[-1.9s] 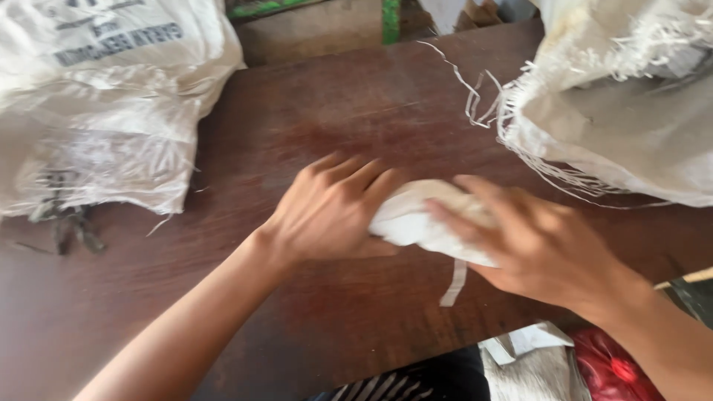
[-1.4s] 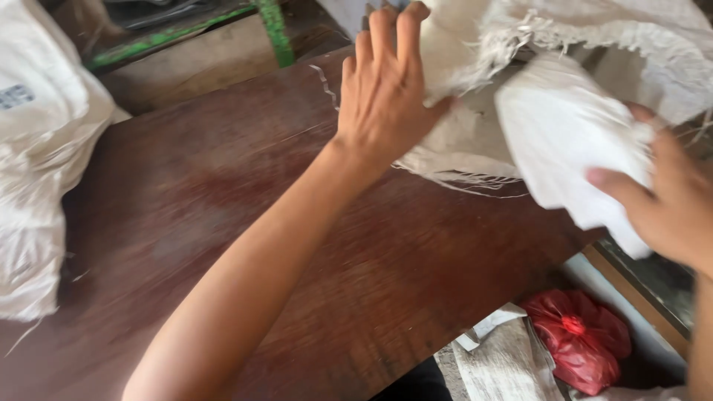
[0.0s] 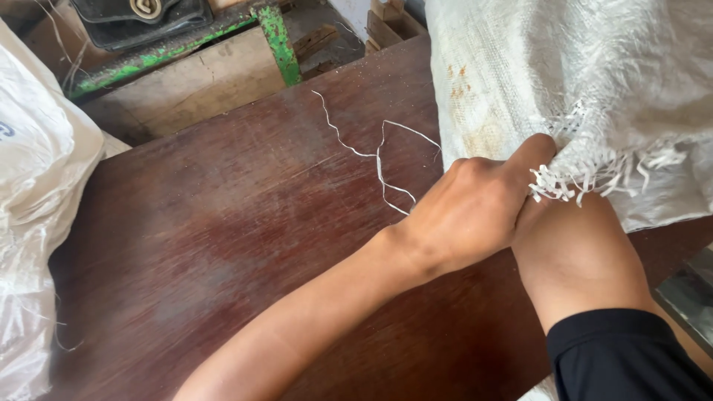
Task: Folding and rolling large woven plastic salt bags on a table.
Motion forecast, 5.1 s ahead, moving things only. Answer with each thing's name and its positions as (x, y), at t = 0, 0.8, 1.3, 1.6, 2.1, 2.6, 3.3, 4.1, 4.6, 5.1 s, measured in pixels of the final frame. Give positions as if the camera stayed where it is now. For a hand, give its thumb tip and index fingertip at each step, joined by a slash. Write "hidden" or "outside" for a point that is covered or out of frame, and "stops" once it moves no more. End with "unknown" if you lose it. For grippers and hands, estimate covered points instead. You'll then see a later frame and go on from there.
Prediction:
white printed woven salt bag: (33, 117) (33, 117) (33, 117) outside outside outside (122, 240) (129, 387) (132, 398) outside
large stained woven sack with frayed opening: (574, 89) (497, 139) stops
left hand: (542, 193)/(547, 145) (121, 295)/(84, 263) outside outside outside outside (209, 388)/(184, 337) outside outside/(161, 399) outside/(163, 399)

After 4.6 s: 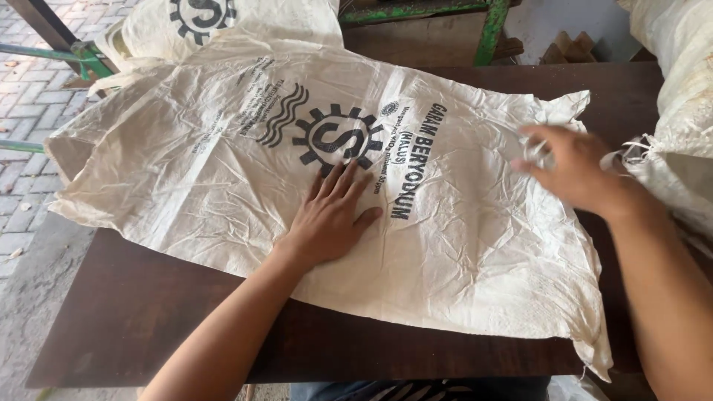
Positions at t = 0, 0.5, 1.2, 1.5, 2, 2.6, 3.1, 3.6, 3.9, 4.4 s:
left hand: (380, 211)/(368, 174) (387, 216)/(370, 174) (389, 215)/(380, 179) (375, 203)/(362, 168) (355, 195)/(343, 160) (196, 143)/(151, 131) (195, 157)/(130, 161) (170, 155)/(117, 152) (156, 162)/(128, 175) (131, 158)/(119, 153)
right hand: (526, 159)/(544, 118) (478, 234)/(473, 164) (486, 188)/(489, 152) (488, 190)/(492, 153) (488, 193)/(494, 156) stops

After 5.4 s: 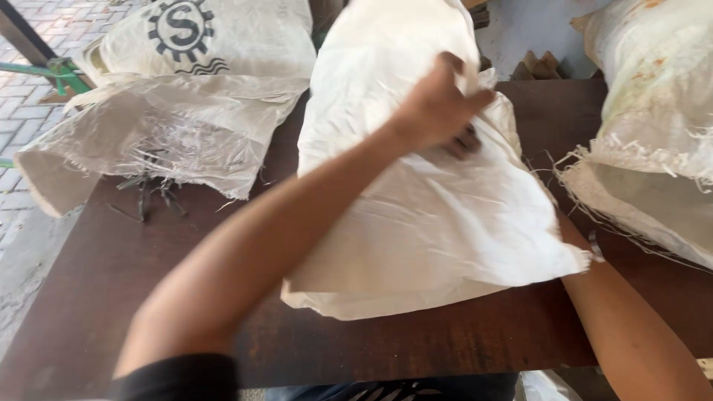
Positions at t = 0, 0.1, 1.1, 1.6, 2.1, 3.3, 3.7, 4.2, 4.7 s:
white printed woven salt bag: (418, 178) (431, 180) (440, 188) (446, 184) (446, 183) (446, 181) (444, 175) (440, 179) (429, 174)
left hand: (492, 93)/(462, 72) (528, 109)/(496, 94) (352, 226)/(333, 177) (363, 324)/(385, 233) (336, 296)/(375, 249) (333, 317)/(370, 256) (341, 257)/(348, 243) (337, 244)/(339, 227) (297, 189)/(298, 179)
right hand: (478, 182)/(477, 153) (504, 161)/(496, 139) (516, 164)/(533, 136) (531, 160)/(542, 143) (530, 159)/(538, 143) (530, 160)/(536, 145) (529, 160)/(533, 144) (522, 166)/(523, 147) (543, 165)/(536, 151)

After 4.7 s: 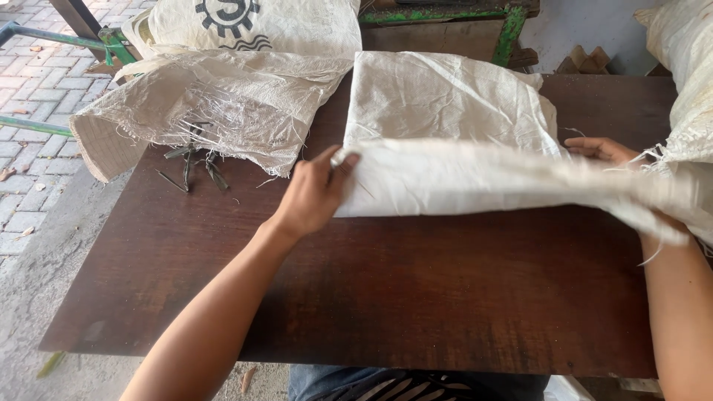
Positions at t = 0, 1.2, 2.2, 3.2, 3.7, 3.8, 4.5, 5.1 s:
white printed woven salt bag: (474, 162) (466, 141) (466, 125) (441, 162) (452, 157) stops
left hand: (357, 163)/(355, 154) (314, 134)/(296, 127) (346, 160)/(322, 189) (337, 148)/(325, 168) (350, 167)/(330, 155) (349, 172)/(327, 161) (350, 187)/(325, 136) (349, 179)/(329, 137)
right hand: (598, 158)/(590, 144) (543, 173)/(546, 145) (575, 155)/(579, 119) (539, 172)/(535, 158) (548, 168)/(563, 141) (544, 172)/(572, 136) (538, 177)/(541, 147) (526, 177)/(532, 159)

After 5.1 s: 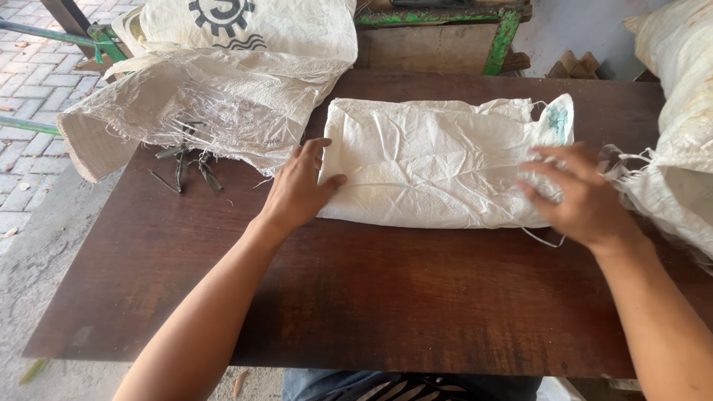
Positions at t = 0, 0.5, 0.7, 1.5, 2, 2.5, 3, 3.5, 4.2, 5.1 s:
white printed woven salt bag: (443, 163) (447, 161) (453, 157) (460, 151) (462, 148) (459, 154) (463, 154) (463, 155) (463, 150) (459, 149)
left hand: (345, 183)/(325, 140) (347, 171)/(327, 134) (347, 171)/(327, 133) (353, 176)/(331, 147) (341, 171)/(331, 147) (344, 179)/(332, 160) (344, 188)/(331, 165) (345, 185)/(330, 163) (357, 183)/(345, 159) (317, 164)/(321, 133)
right hand: (519, 182)/(526, 165) (485, 222)/(488, 186) (485, 212)/(494, 181) (492, 199)/(504, 175) (493, 197)/(507, 174) (492, 201)/(505, 177) (481, 211)/(479, 187) (467, 230)/(461, 184) (473, 220)/(468, 178) (513, 191)/(487, 165)

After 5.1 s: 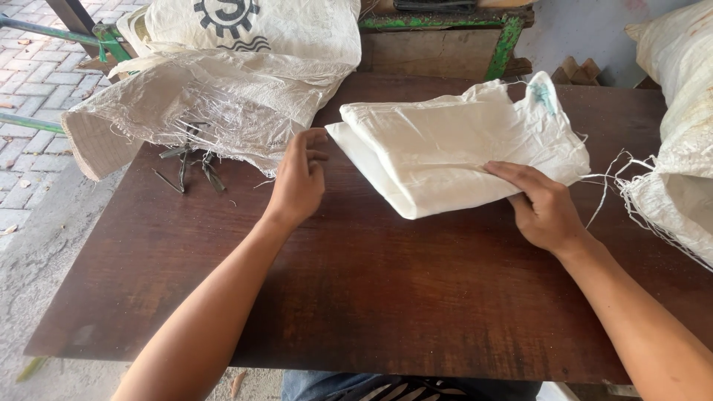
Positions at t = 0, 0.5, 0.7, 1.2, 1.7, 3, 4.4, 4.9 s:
white printed woven salt bag: (459, 150) (449, 161) (451, 162) (443, 186) (437, 205) (428, 146) (414, 156) (414, 150)
left hand: (317, 163)/(321, 132) (335, 179)/(326, 116) (334, 175)/(341, 136) (346, 192)/(355, 121) (334, 181)/(379, 183) (367, 178)/(332, 208) (367, 190)/(366, 159) (360, 203)/(367, 160)
right hand: (513, 193)/(487, 167) (513, 196)/(485, 174) (516, 194)/(489, 170) (496, 200)/(489, 172) (485, 214)/(471, 188) (489, 188)/(478, 192) (467, 220)/(462, 174) (467, 212)/(467, 181)

